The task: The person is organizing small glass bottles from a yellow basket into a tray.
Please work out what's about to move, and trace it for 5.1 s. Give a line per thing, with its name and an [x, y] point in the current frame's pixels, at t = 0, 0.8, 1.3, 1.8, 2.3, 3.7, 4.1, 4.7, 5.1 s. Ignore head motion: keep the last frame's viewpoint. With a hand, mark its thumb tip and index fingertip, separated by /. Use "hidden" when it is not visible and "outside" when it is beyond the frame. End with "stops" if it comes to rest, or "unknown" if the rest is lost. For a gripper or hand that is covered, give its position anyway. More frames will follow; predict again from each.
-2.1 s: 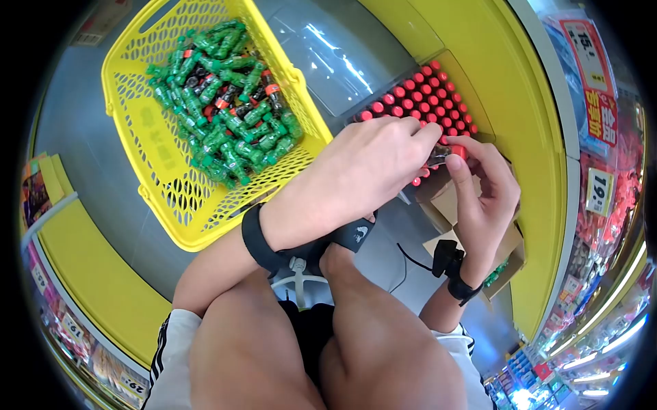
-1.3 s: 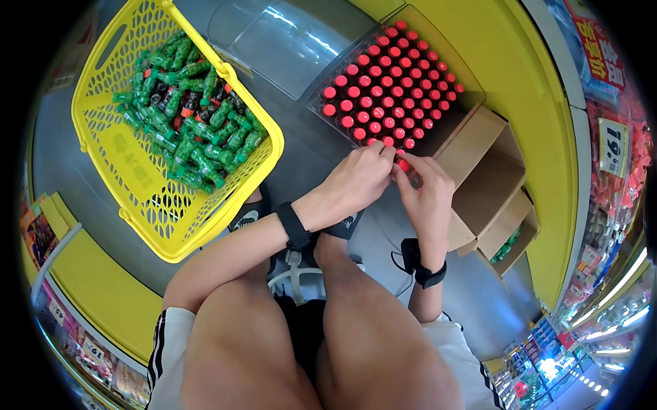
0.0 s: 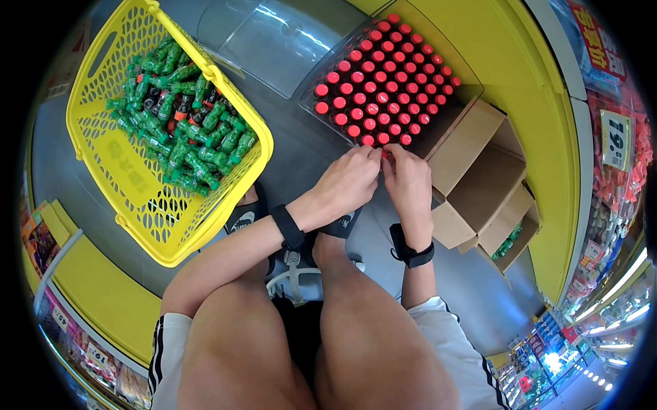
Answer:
small cola bottle with red cap: hidden hidden hidden hidden hidden [176, 99] [176, 98] [168, 95] [160, 92]
left hand: [369, 172]/[376, 151] [374, 170]/[381, 152] [260, 101]/[267, 92] [146, 110]/[144, 107] [178, 118]/[178, 113] [185, 104]/[174, 104] [184, 102]/[170, 104] [192, 107]/[181, 94] [175, 106]/[167, 93]
right hand: [387, 156]/[390, 147] [390, 156]/[392, 147] [311, 141]/[313, 129] [129, 121]/[134, 116] [173, 107]/[175, 103] [198, 109]/[195, 98] [180, 101]/[186, 90] [168, 94]/[181, 86] [148, 95]/[160, 85]

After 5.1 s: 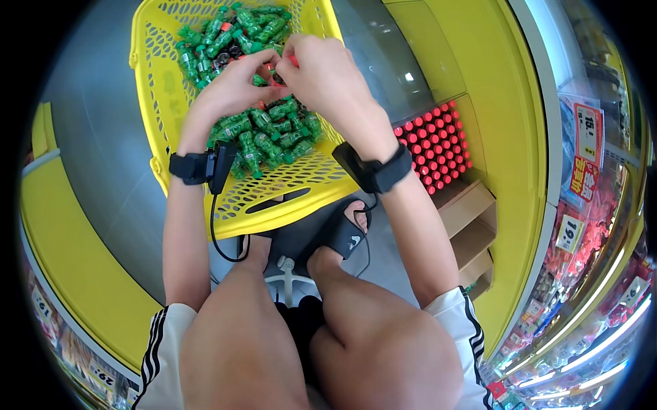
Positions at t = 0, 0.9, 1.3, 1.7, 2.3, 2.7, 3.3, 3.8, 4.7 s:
small cola bottle with red cap: [285, 65] [458, 170] [444, 180] [427, 173] [422, 171] [422, 171] [422, 168] [430, 168] [391, 147]
left hand: [289, 87]/[280, 68] [422, 158]/[442, 151] [406, 179]/[425, 165] [375, 157]/[380, 148] [384, 153]/[380, 150] [385, 155]/[381, 149] [386, 153]/[381, 147] [386, 157]/[384, 148] [382, 156]/[385, 136]
right hand: [284, 61]/[295, 61] [471, 177]/[473, 166] [449, 183]/[456, 174] [433, 177]/[439, 170] [426, 174]/[431, 168] [426, 175]/[431, 169] [429, 172]/[435, 166] [438, 171]/[443, 165] [393, 146]/[396, 137]

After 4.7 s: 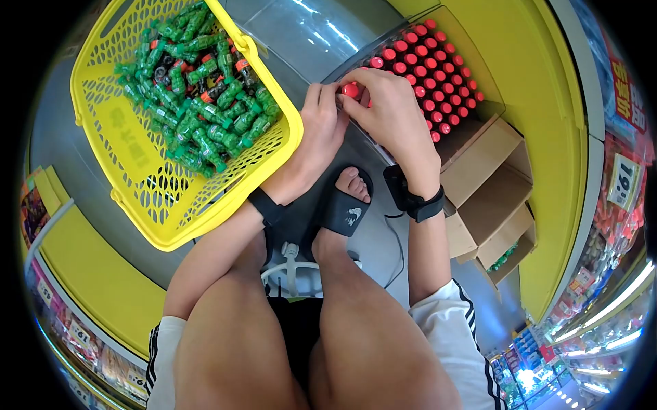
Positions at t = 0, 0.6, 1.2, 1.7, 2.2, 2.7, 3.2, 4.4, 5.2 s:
small cola bottle with red cap: [347, 94] [348, 93] [387, 100] [401, 99] [438, 118] [434, 129] [425, 121] [431, 35] [432, 35]
left hand: [345, 108]/[339, 83] [346, 105]/[337, 78] [356, 106]/[350, 94] [355, 104]/[351, 93] [366, 118]/[369, 110] [365, 121]/[368, 112] [381, 123]/[379, 105] [426, 53]/[426, 34] [417, 52]/[419, 37]
right hand: [349, 92]/[351, 80] [350, 92]/[349, 81] [400, 104]/[404, 91] [411, 104]/[415, 89] [449, 126]/[454, 114] [442, 134]/[447, 121] [435, 130]/[441, 118] [429, 25]/[441, 22] [428, 30]/[451, 24]

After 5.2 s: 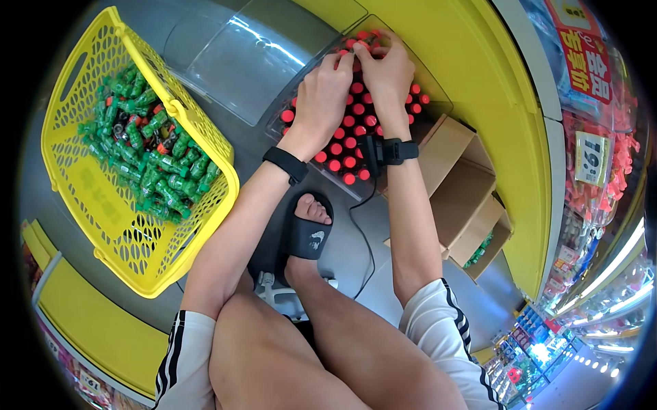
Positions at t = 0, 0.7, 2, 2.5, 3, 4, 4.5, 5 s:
small cola bottle with red cap: [361, 49] [353, 47] [339, 64] [312, 121] [312, 122] [315, 121] [313, 122] [307, 108]
left hand: [347, 70]/[348, 54] [335, 80]/[347, 54] [334, 114]/[333, 92] [294, 136]/[282, 113] [289, 131]/[299, 104] [289, 128]/[301, 100] [286, 125]/[297, 99] [293, 123]/[286, 100]
right hand: [357, 45]/[382, 32] [354, 38]/[372, 33] [340, 66]/[351, 62] [320, 135]/[317, 109] [323, 134]/[330, 108] [320, 136]/[326, 116] [317, 131]/[321, 110] [302, 124]/[311, 99]

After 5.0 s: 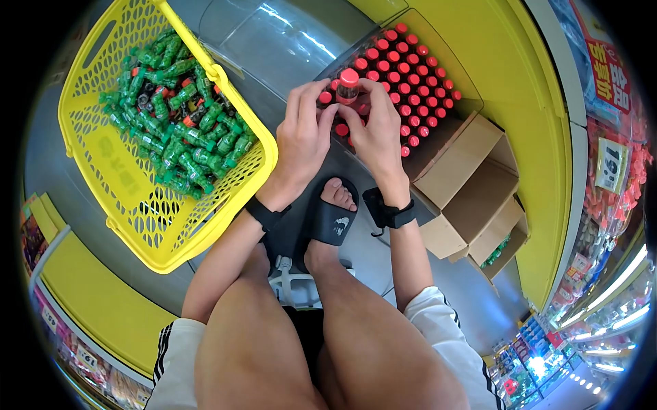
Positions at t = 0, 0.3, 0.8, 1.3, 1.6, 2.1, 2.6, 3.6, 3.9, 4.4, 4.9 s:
small cola bottle with red cap: [347, 90] [338, 88] [373, 76] [394, 59] [397, 53] [399, 36] [393, 31] [385, 37] stops
left hand: [333, 103]/[329, 79] [332, 103]/[326, 78] [356, 106]/[360, 76] [384, 79]/[384, 54] [387, 70]/[388, 47] [379, 57]/[396, 34] [381, 59]/[397, 38] [394, 94]/[387, 74] [214, 94]/[210, 87] [165, 117]/[167, 115] [181, 111]/[181, 103]
right hand: [341, 105]/[353, 81] [340, 100]/[345, 78] [357, 83]/[386, 63] [405, 56]/[420, 37] [416, 47]/[414, 33] [402, 27]/[411, 21] [400, 27]/[416, 22] [399, 22]/[402, 6] [241, 76]/[226, 58] [155, 107]/[157, 100] [193, 104]/[195, 98]

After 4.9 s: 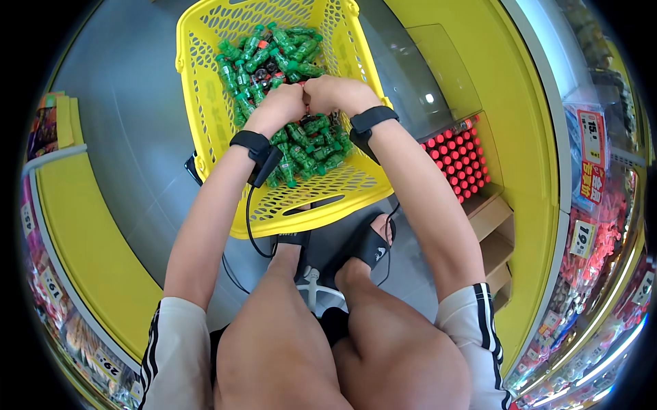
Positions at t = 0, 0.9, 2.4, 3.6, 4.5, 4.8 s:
small cola bottle with red cap: hidden [304, 111] [422, 160] [470, 159] [470, 137] [470, 137]
left hand: [299, 107]/[297, 99] [286, 115]/[289, 112] [414, 153]/[412, 140] [478, 160]/[473, 147] [467, 149]/[459, 142] [466, 143]/[459, 134]
right hand: [318, 108]/[316, 103] [312, 109]/[310, 107] [434, 176]/[432, 165] [458, 169]/[459, 166] [468, 133]/[467, 144] [468, 133]/[471, 138]

